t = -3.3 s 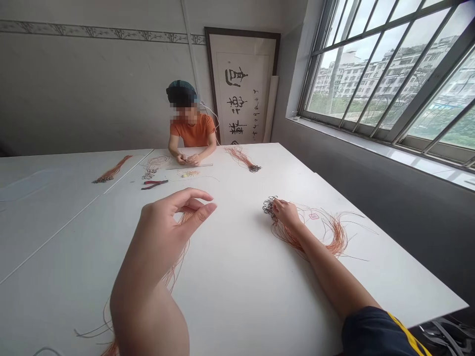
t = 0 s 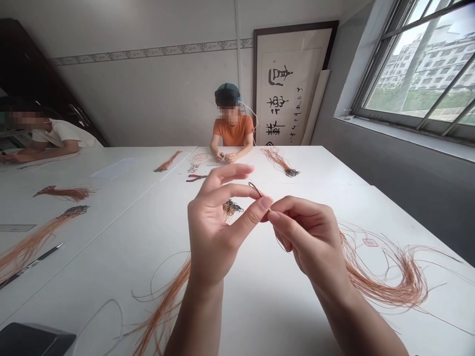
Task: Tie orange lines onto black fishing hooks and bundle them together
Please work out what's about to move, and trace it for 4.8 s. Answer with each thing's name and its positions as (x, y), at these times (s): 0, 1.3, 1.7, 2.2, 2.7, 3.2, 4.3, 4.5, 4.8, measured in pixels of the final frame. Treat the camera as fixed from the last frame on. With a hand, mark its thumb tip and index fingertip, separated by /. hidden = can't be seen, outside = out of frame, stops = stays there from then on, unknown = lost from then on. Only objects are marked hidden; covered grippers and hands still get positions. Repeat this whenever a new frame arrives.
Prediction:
black fishing hook with orange line: (260, 195) (268, 199) (271, 201) stops
left hand: (270, 193)/(266, 207) (272, 196)/(270, 202) (276, 196)/(274, 202) (278, 197)/(274, 200) (281, 199)/(276, 203) (283, 196)/(278, 204) (280, 198)/(277, 202) stops
right hand: (265, 212)/(266, 229) (268, 212)/(268, 231) (271, 213)/(275, 233) (272, 214)/(276, 234) (272, 216)/(278, 237) (273, 217)/(282, 241) stops

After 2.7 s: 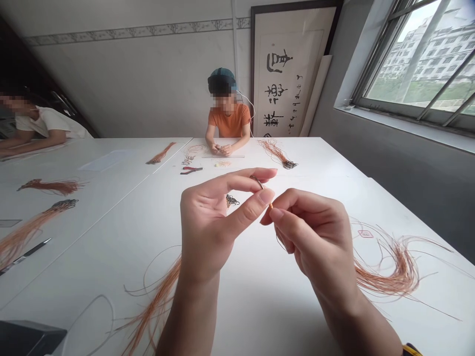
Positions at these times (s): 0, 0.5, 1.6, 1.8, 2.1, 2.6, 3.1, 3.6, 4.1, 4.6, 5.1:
black fishing hook with orange line: (266, 194) (267, 195) (266, 193) (266, 193) (266, 193) (266, 194) (266, 194) (266, 193) (266, 193) (257, 182) (267, 189)
left hand: (275, 192)/(269, 197) (277, 190)/(271, 198) (273, 191)/(269, 196) (273, 192)/(268, 196) (272, 193)/(267, 196) (273, 192)/(269, 195) (273, 192)/(269, 194) (273, 192)/(269, 195) (275, 191)/(268, 197) (264, 183)/(258, 187) (274, 193)/(267, 201)
right hand: (265, 212)/(270, 235) (266, 213)/(275, 240) (264, 210)/(275, 239) (264, 210)/(276, 239) (263, 211)/(276, 240) (265, 210)/(274, 239) (265, 208)/(274, 238) (265, 208)/(275, 237) (265, 207)/(273, 234) (273, 187)/(273, 201) (277, 184)/(273, 190)

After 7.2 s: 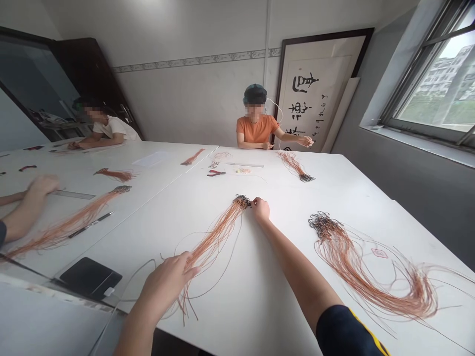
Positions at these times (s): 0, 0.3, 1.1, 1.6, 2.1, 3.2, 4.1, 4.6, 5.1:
slim bundle of orange lines with hooks: (212, 241) (212, 241) (215, 237) (215, 236) (220, 232) (218, 235) stops
left hand: (197, 262)/(196, 261) (239, 273)/(239, 257) (211, 254)/(203, 236) (209, 250)/(202, 233) (236, 207)/(232, 205) (234, 215)/(229, 209) (235, 216)/(231, 211) (237, 218)/(232, 213) (210, 259)/(213, 259)
right hand: (250, 203)/(253, 203) (250, 202)/(253, 203) (241, 216)/(241, 210) (238, 214)/(238, 207) (239, 213)/(239, 207) (236, 213)/(232, 204) (234, 210)/(233, 204) stops

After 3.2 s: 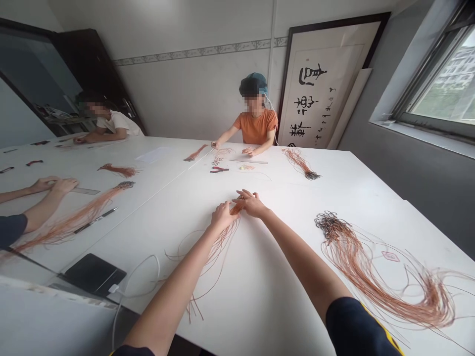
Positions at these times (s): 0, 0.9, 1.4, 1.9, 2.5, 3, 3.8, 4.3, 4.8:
slim bundle of orange lines with hooks: (221, 234) (222, 238) (224, 238) (221, 237) (211, 243) (206, 247) (243, 215) stops
left hand: (237, 212)/(232, 206) (238, 213)/(234, 209) (240, 215)/(235, 211) (213, 257)/(216, 257) (166, 309)/(173, 303) unknown
right hand: (239, 210)/(235, 201) (237, 207)/(236, 202) (236, 207)/(235, 202) (236, 208)/(236, 203) (236, 209)/(235, 203) (236, 208)/(235, 203) (275, 207)/(277, 203) (330, 213)/(334, 211) (325, 215)/(329, 212)

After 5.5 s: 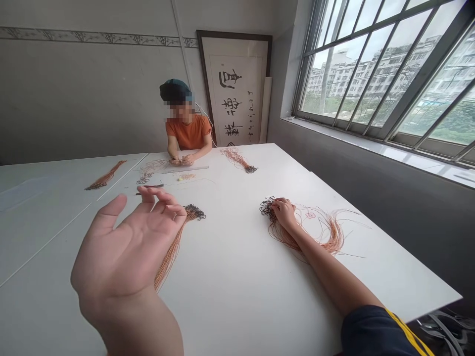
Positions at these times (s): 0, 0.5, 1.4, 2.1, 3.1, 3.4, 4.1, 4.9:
black fishing hook with orange line: hidden hidden (217, 189) (220, 192) (221, 191) (223, 192) (229, 195) (232, 197)
left hand: (131, 206)/(136, 194) (128, 205)/(125, 196) (206, 185)/(207, 184) (212, 189)/(214, 192) (212, 188)/(215, 192) (215, 189)/(218, 194) (220, 192)/(222, 197) (223, 193)/(229, 198)
right hand: (269, 205)/(272, 202) (268, 203)/(270, 200) (222, 188)/(229, 197) (224, 196)/(230, 204) (230, 196)/(232, 203) (230, 202)/(234, 207) (234, 204)/(239, 206) (245, 206)/(245, 214)

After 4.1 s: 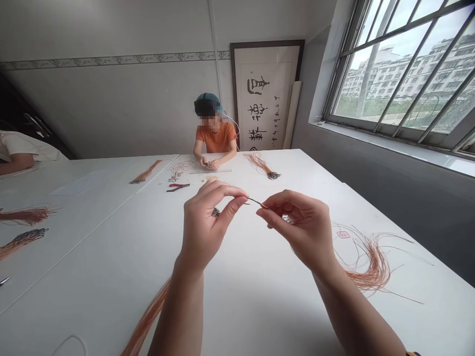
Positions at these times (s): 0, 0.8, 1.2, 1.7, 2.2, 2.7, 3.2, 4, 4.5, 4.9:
left hand: (244, 197)/(246, 202) (247, 199)/(253, 205) (250, 203)/(255, 199) (248, 199)/(247, 207) (249, 200)/(249, 208) (249, 198)/(249, 205) (244, 194)/(246, 200) (244, 199)/(243, 209) (248, 196)/(246, 207) (261, 202)/(257, 206)
right hand: (258, 212)/(264, 215) (270, 215)/(271, 225) (273, 212)/(267, 219) (264, 212)/(263, 215) (268, 207)/(264, 217) (263, 207)/(262, 213) (263, 210)/(265, 219) (260, 224)/(261, 218) (262, 215)/(263, 227) (257, 211)/(258, 223)

